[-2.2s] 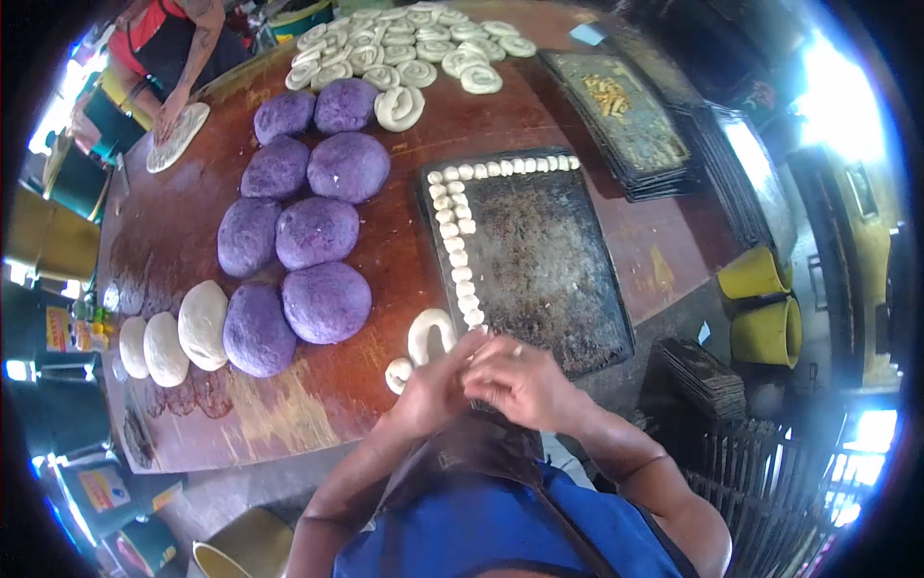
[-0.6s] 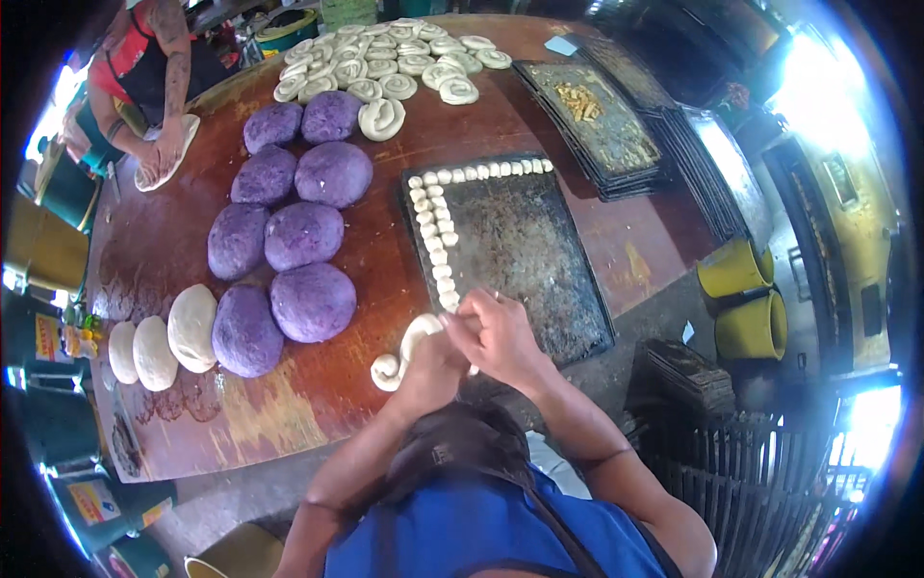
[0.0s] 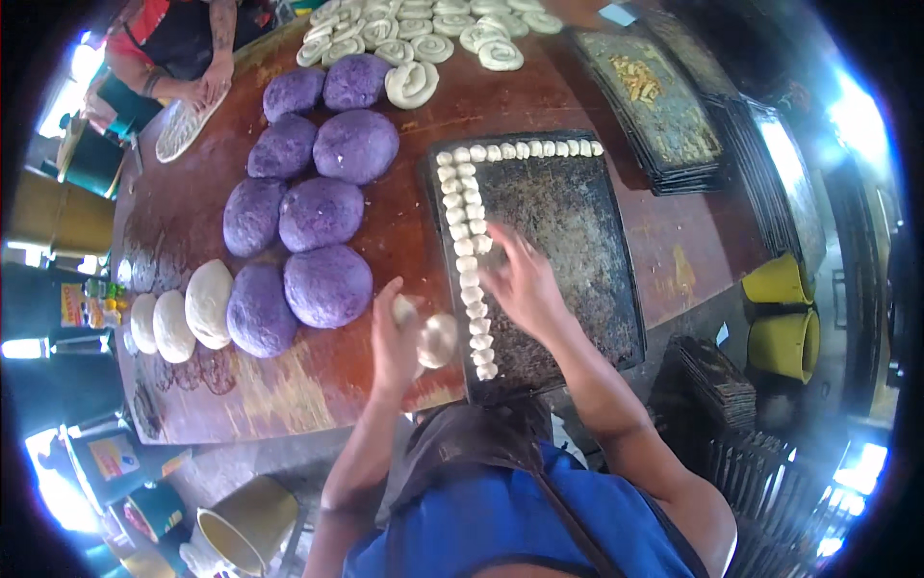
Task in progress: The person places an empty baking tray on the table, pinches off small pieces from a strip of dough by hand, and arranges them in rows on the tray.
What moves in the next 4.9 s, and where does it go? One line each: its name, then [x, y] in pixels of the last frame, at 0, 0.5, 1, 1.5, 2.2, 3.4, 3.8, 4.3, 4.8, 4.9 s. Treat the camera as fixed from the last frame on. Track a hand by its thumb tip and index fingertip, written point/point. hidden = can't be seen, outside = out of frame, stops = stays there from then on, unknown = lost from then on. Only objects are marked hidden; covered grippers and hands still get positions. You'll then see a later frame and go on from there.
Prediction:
coiled white dough strip: [430, 335] [423, 360] [423, 362] [404, 374] [428, 372] [431, 372] [421, 394] [410, 392] [433, 392] [411, 386]
left hand: [416, 312]/[411, 294] [490, 363]/[501, 346] [459, 370]/[463, 365] [463, 375]/[475, 357] [457, 362]/[463, 370] [458, 368]/[466, 374] [474, 423]/[481, 390] [453, 389]/[456, 395] [432, 364]/[421, 328] [458, 400]/[445, 354]
right hand: [485, 279]/[491, 260] [486, 353]/[488, 339] [490, 264]/[496, 254] [467, 398]/[467, 383] [492, 282]/[499, 270] [496, 293]/[501, 279] [471, 436]/[470, 412] [484, 397]/[499, 394] [492, 338]/[500, 317] [474, 420]/[481, 391]

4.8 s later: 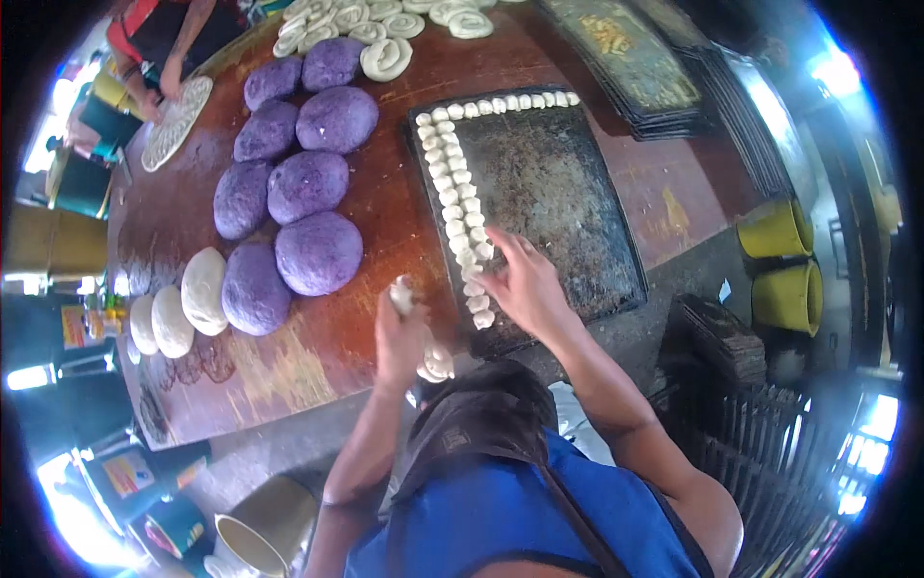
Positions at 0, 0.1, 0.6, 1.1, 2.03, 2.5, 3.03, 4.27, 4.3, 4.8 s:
coiled white dough strip: [429, 347] [403, 336] [405, 348] [428, 349] [414, 331] [428, 357] [418, 355] [433, 358] [412, 351] [412, 340]
left hand: [426, 317]/[410, 281] [455, 350]/[435, 299] [491, 366]/[505, 358] [422, 317]/[429, 312] [402, 322]/[412, 325] [466, 373]/[467, 346] [484, 389]/[497, 381] [439, 363]/[453, 364] [402, 339]/[419, 342] [447, 360]/[445, 323]
right hand: [483, 282]/[489, 260] [471, 363]/[475, 331] [477, 341]/[493, 331] [486, 272]/[495, 256] [504, 301]/[511, 295] [468, 414]/[474, 384] [470, 365]/[488, 360] [482, 367]/[494, 360] [495, 361]/[506, 354] [477, 365]/[485, 339]

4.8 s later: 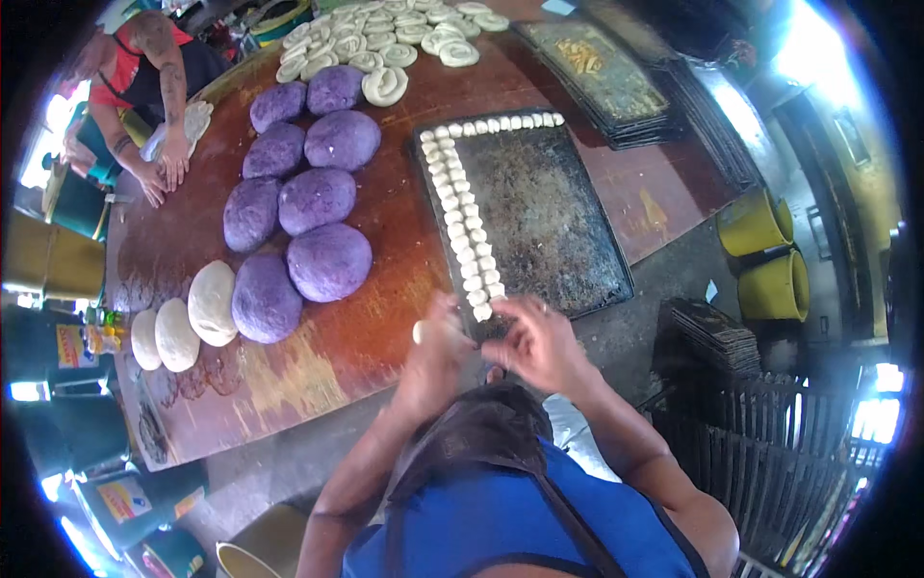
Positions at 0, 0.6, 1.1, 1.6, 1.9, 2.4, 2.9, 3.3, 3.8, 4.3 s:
coiled white dough strip: [424, 332] [460, 295] [417, 285] [467, 259] [425, 247] [430, 249] [475, 293] [458, 274] [480, 287] [445, 265]
left hand: [458, 350]/[456, 314] [458, 290]/[471, 276] [406, 261]/[392, 241] [479, 272]/[493, 261] [428, 248]/[435, 239] [421, 233]/[417, 220] [482, 269]/[498, 252] [453, 261]/[461, 265] [491, 275]/[490, 259] [439, 255]/[443, 249]
right hand: [489, 350]/[494, 326] [453, 259]/[468, 258] [459, 157]/[460, 146] [474, 257]/[477, 239] [471, 221]/[481, 220] [464, 199]/[464, 169] [466, 248]/[477, 231] [475, 171]/[480, 165] [489, 268]/[484, 241] [483, 232]/[488, 227]

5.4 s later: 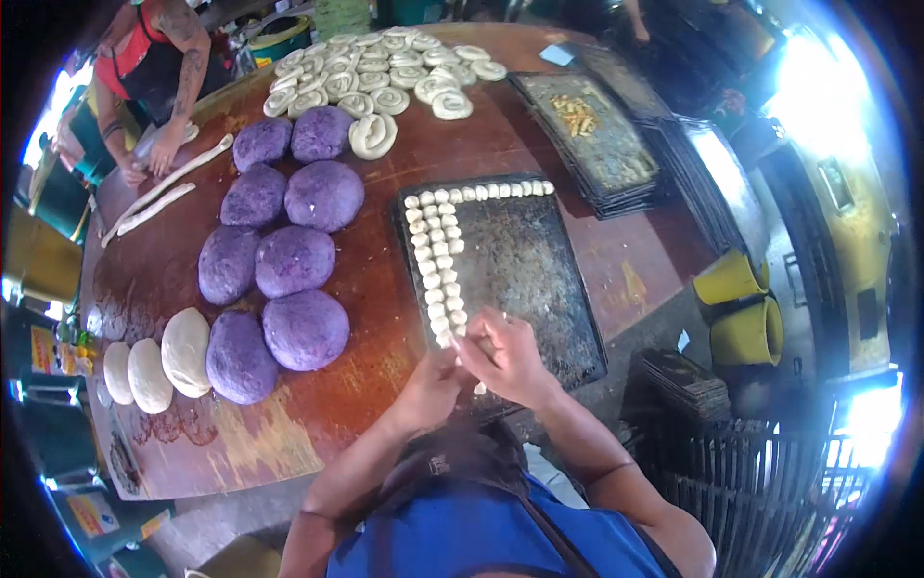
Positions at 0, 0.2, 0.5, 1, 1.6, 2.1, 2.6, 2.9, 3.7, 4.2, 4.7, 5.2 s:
coiled white dough strip: [459, 368] [402, 336] [410, 351] [468, 388] [427, 373] [461, 388] [394, 339] [396, 361] [441, 342] [387, 380] [416, 379] [407, 376]
left hand: [476, 370]/[486, 362] [404, 330]/[410, 324] [394, 321]/[402, 312] [484, 369]/[492, 364] [421, 346]/[429, 350] [469, 371]/[484, 365] [405, 326]/[414, 333] [393, 340]/[399, 332] [440, 343]/[452, 341] [407, 367]/[413, 363] [417, 379]/[414, 351] [472, 401]/[487, 379]
right hand: [459, 350]/[471, 342] [468, 297]/[474, 292] [454, 275]/[462, 245] [480, 372]/[482, 345] [460, 278]/[462, 267] [465, 384]/[465, 361] [475, 316]/[482, 317] [467, 293]/[468, 279] [455, 349]/[445, 322] [477, 356]/[480, 349] [458, 375]/[469, 333] [462, 379]/[472, 363]

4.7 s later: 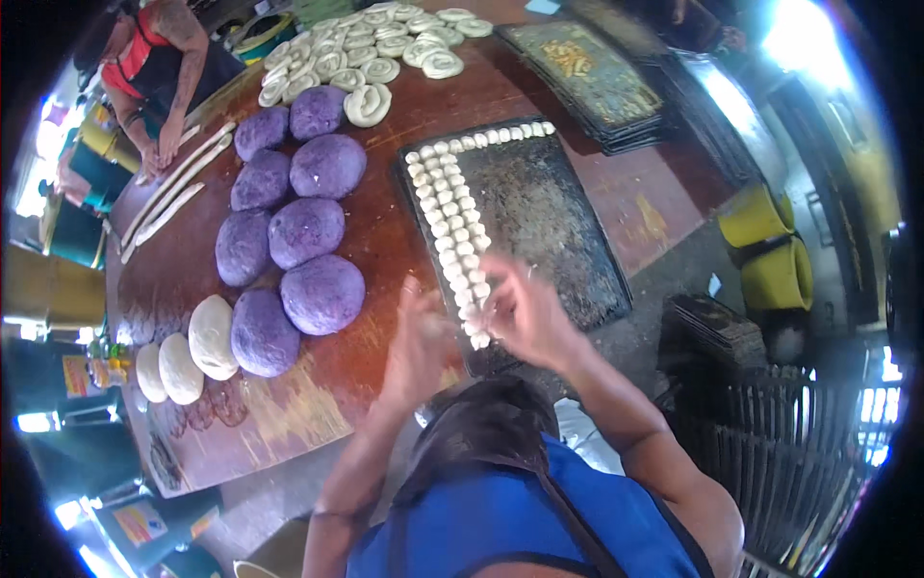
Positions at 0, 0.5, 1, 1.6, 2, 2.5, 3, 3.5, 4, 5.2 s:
coiled white dough strip: [432, 325] [424, 324] [416, 324] [474, 339] [380, 299] [397, 350] [363, 361] [374, 364] [364, 344] hidden
coiled white dough strip: [367, 104] [367, 104] [367, 104] [367, 104] [367, 104] [367, 104] [367, 104] [367, 104] [388, 323] [385, 356]
left hand: [433, 325]/[427, 297] [491, 344]/[505, 320] [432, 320]/[438, 316] [491, 348]/[503, 339] [424, 319]/[430, 304] [403, 349]/[410, 349] [367, 360]/[366, 356] [374, 366]/[370, 357] [365, 346]/[367, 343] [463, 397]/[471, 373]
right hand: [472, 316]/[481, 272] [475, 317]/[484, 300] [482, 264]/[487, 249] [487, 352]/[485, 328] [496, 297]/[506, 296] [524, 274]/[529, 255] [441, 118]/[448, 113] [361, 99]/[375, 91] [420, 299]/[422, 275] [453, 386]/[451, 375]

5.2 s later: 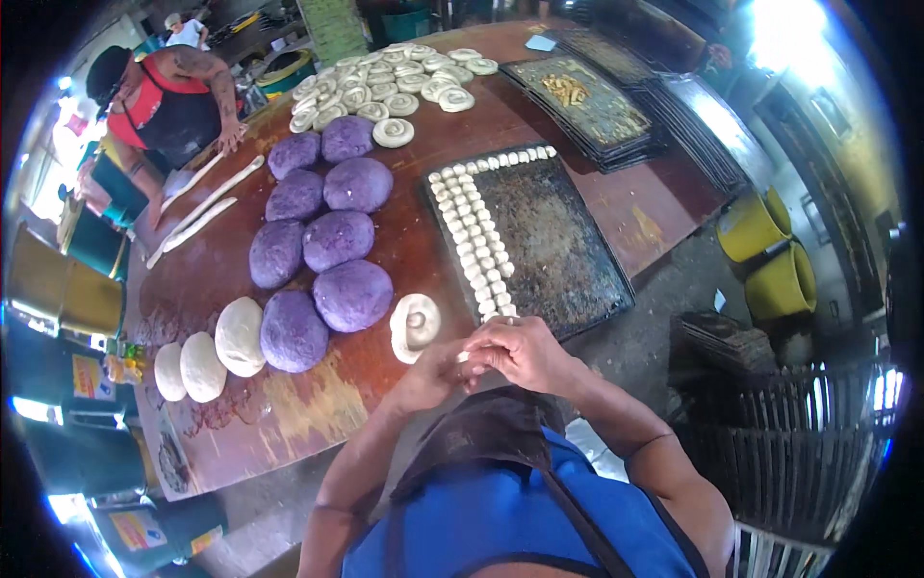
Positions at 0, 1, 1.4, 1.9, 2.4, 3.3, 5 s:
coiled white dough strip: [416, 327] [429, 309] [423, 317] [420, 315] [422, 312] [431, 311] [416, 318]
left hand: [483, 373]/[490, 352] [485, 347]/[488, 353] [486, 375]/[489, 345] [475, 341]/[490, 353] [462, 337]/[455, 314] [493, 372]/[498, 370] [496, 357]/[502, 329]
right hand: [475, 357]/[473, 346] [508, 289]/[512, 280] [492, 384]/[487, 350] [504, 346]/[515, 345] [500, 322]/[513, 303] [517, 313]/[525, 309] [494, 362]/[491, 331]

